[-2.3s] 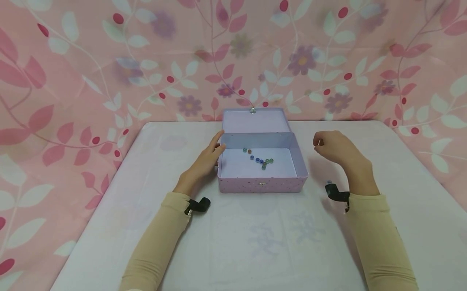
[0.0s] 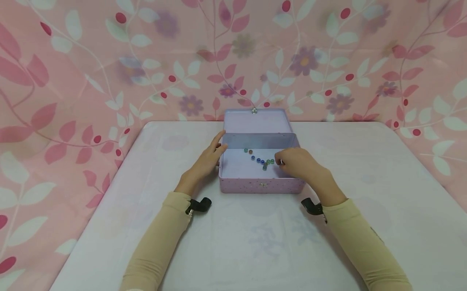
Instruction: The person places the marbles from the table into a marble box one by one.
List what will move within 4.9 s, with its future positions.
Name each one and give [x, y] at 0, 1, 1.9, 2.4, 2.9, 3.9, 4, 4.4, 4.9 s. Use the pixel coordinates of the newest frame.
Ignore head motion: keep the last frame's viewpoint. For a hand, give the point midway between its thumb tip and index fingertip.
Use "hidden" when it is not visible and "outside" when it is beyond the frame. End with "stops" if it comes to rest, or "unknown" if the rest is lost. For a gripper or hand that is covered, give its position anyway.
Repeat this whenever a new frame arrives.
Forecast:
dark blue glass marble: [280, 162] [249, 158] stops
light blue glass marble: [330, 183] [330, 183] [330, 183] [331, 182] [330, 182] [320, 151] [318, 149] [310, 144] [294, 147]
right hand: [279, 167] [302, 146] [328, 173] [333, 180] [333, 180] [318, 153] [316, 150] [309, 144] [292, 149]

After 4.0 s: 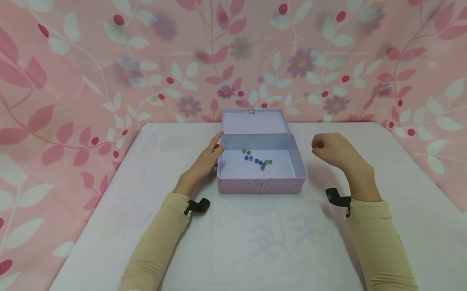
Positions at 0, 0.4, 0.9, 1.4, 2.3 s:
light blue glass marble: [314, 150] [307, 145] [291, 148] [280, 157] [276, 164]
right hand: [313, 150] [306, 144] [289, 150] [277, 159] [275, 167]

